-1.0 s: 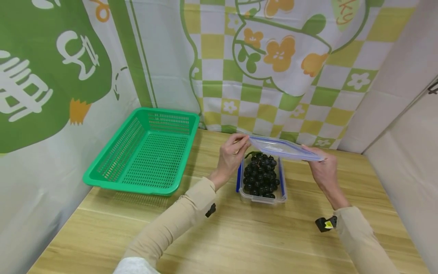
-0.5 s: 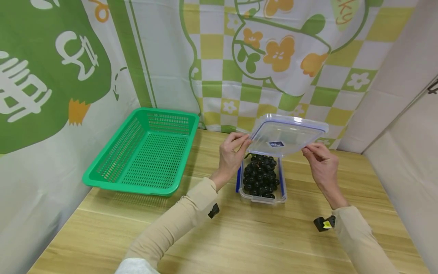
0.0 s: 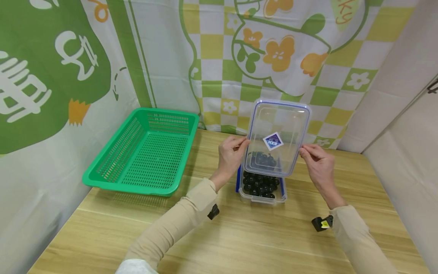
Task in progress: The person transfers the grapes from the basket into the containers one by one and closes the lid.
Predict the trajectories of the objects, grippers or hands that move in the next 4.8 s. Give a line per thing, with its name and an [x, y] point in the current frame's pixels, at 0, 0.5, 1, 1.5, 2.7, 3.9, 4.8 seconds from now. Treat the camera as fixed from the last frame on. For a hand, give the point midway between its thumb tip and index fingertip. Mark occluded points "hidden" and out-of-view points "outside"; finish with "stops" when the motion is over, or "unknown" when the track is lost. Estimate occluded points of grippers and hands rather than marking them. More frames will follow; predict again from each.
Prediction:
clear plastic container lid with blue rim: [276, 138] [269, 151] [265, 161] [262, 166] [264, 171] stops
left hand: [243, 139] [240, 148] [240, 158] [238, 161] [243, 165] stops
right hand: [292, 148] [284, 154] [277, 162] [273, 166] [275, 169] [276, 172] [275, 173]

